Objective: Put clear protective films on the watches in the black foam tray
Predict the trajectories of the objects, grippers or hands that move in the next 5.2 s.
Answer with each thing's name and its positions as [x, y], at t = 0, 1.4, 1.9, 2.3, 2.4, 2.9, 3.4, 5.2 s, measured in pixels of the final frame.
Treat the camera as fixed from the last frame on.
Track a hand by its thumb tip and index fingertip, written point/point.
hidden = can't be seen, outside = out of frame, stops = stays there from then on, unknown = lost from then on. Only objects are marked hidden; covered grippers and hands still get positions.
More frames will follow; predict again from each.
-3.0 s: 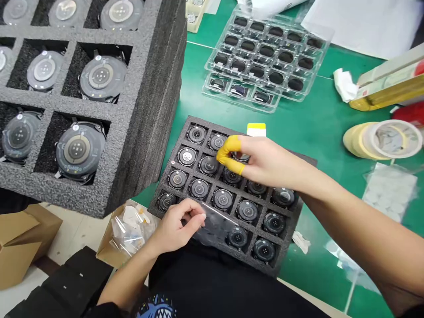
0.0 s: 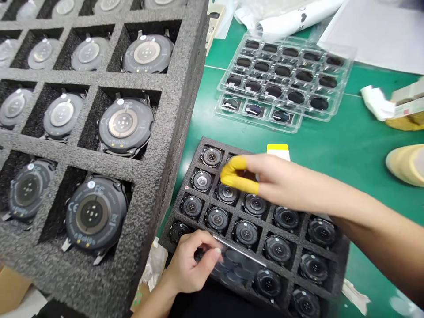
clear backing sheet of round films: [235, 263] [247, 310] [247, 310] [245, 300] [237, 276] [234, 265] stops
round clear protective film: hidden hidden hidden outside [284, 312] [222, 139] [214, 142] [214, 150]
left hand: [219, 251]/[218, 256] [234, 292]/[227, 298] [236, 291]/[226, 298] [232, 260]/[217, 265] [225, 253]/[218, 254] [225, 257]/[228, 252] [224, 266]/[226, 252] [226, 262]/[228, 256]
right hand: [222, 183]/[231, 189] [267, 297]/[267, 299] [272, 289]/[278, 307] outside [300, 302]/outside [225, 152]/[229, 153] [218, 152]/[222, 154] [217, 147]/[217, 150]

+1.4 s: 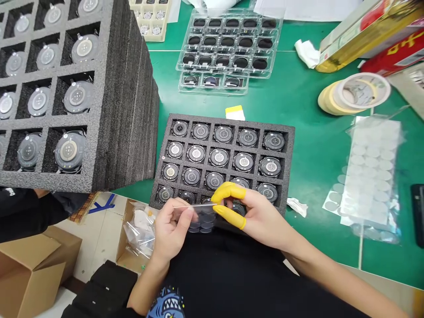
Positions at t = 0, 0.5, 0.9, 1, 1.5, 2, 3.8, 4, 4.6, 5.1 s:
clear backing sheet of round films: [201, 217] [202, 217] [202, 213] [200, 205] [204, 204] [207, 206] [206, 205] [206, 207] [205, 204] [203, 202]
round clear protective film: hidden hidden [211, 216] [215, 204] [178, 112] [175, 117] [178, 123] [177, 123] hidden hidden
left hand: [191, 207]/[191, 217] [193, 207]/[192, 218] [192, 193]/[190, 205] [188, 190]/[190, 198] [198, 201]/[200, 198] [200, 209]/[200, 199] [200, 205]/[203, 202] [199, 207]/[202, 203] [196, 200]/[199, 197] [196, 198]/[196, 195]
right hand: [213, 205]/[216, 209] [218, 202]/[220, 209] [221, 215]/[214, 221] [229, 199]/[225, 208] [184, 122]/[188, 122] [182, 124]/[185, 125] [181, 121]/[181, 123] [193, 112]/[190, 115] [276, 133]/[274, 128] [231, 117]/[229, 108]

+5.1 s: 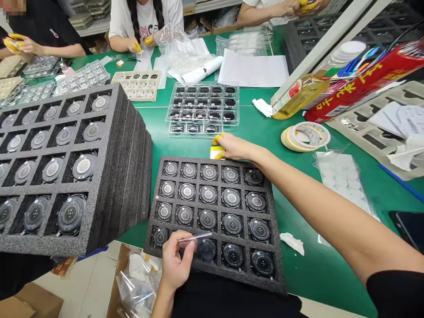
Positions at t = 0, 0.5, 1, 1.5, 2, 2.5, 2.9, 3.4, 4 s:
clear backing sheet of round films: [199, 246] [209, 257] [221, 259] [223, 257] [219, 250] [215, 243] [213, 238] [207, 234] [206, 222]
yellow and white scraper card: [217, 152] [183, 164] [173, 160] [175, 170] [172, 163] [170, 179] [171, 179] [169, 185] [244, 235]
left hand: [192, 242]/[192, 238] [193, 245]/[195, 242] [193, 248]/[194, 245] [192, 247]/[194, 246] [192, 248]/[194, 245] [192, 250]/[194, 245] [192, 250]/[194, 245] [189, 249]/[193, 237] [205, 220]/[194, 206]
right hand: [217, 156]/[214, 148] [184, 165]/[187, 166] [174, 161]/[176, 164] [178, 172]/[179, 175] [173, 164]/[174, 165] [169, 184]/[175, 186] [170, 184]/[178, 187] [167, 186]/[171, 188] [241, 234]/[224, 221]

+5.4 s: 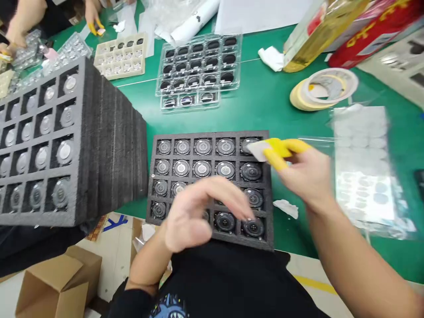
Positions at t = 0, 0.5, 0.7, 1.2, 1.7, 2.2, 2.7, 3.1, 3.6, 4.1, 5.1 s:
yellow and white scraper card: [266, 149] [241, 138] [238, 141] [243, 143] [242, 146] [240, 141] [191, 147] [190, 151] [189, 152] [186, 163] [186, 178]
left hand: [204, 207]/[211, 195] [170, 164]/[158, 150] [167, 164]/[156, 150] [166, 163]/[158, 151] [166, 164]/[160, 152] [166, 164]/[160, 152] [162, 165]/[159, 152] [162, 167]/[159, 154] [158, 167]/[158, 154] [157, 167]/[157, 153] [152, 170]/[154, 153]
right hand: [262, 150]/[268, 151] [237, 140]/[242, 144] [238, 142]/[242, 147] [240, 143]/[245, 149] [238, 144]/[243, 150] [236, 142]/[245, 150] [194, 147]/[190, 149] [197, 147]/[189, 152] [198, 148]/[187, 152] [185, 164]/[189, 167] [192, 174]/[185, 178]

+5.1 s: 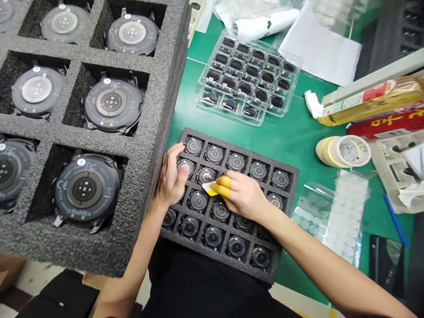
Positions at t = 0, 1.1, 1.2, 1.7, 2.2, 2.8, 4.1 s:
yellow and white scraper card: [211, 188] [191, 180] [194, 181] [175, 210] [174, 228] [203, 197] [218, 241]
left hand: [188, 170]/[187, 147] [174, 236]/[171, 216] [171, 237]/[168, 218] [164, 236]/[156, 216] [165, 242]/[155, 216] [165, 237]/[156, 213] [163, 235]/[153, 210]
right hand: [220, 186]/[208, 187] [183, 186]/[186, 192] [184, 187]/[186, 192] [178, 212]/[173, 210] [184, 227]/[175, 227] [202, 200]/[198, 198] [220, 245]/[214, 245]

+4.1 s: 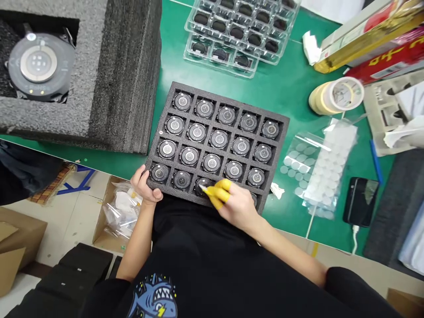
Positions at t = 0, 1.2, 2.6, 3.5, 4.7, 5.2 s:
yellow and white scraper card: [207, 190] [218, 168] [222, 168] [262, 165] [241, 179] [245, 160]
left hand: [157, 191]/[147, 173] [156, 190]/[145, 172] [156, 190]/[144, 173] [179, 198]/[179, 176] [183, 183]/[185, 168] [181, 183]/[183, 168]
right hand: [210, 192]/[204, 193] [232, 167]/[216, 169] [227, 164]/[220, 168] [257, 166]/[252, 165] [252, 176]/[236, 177] [243, 162]/[235, 161]

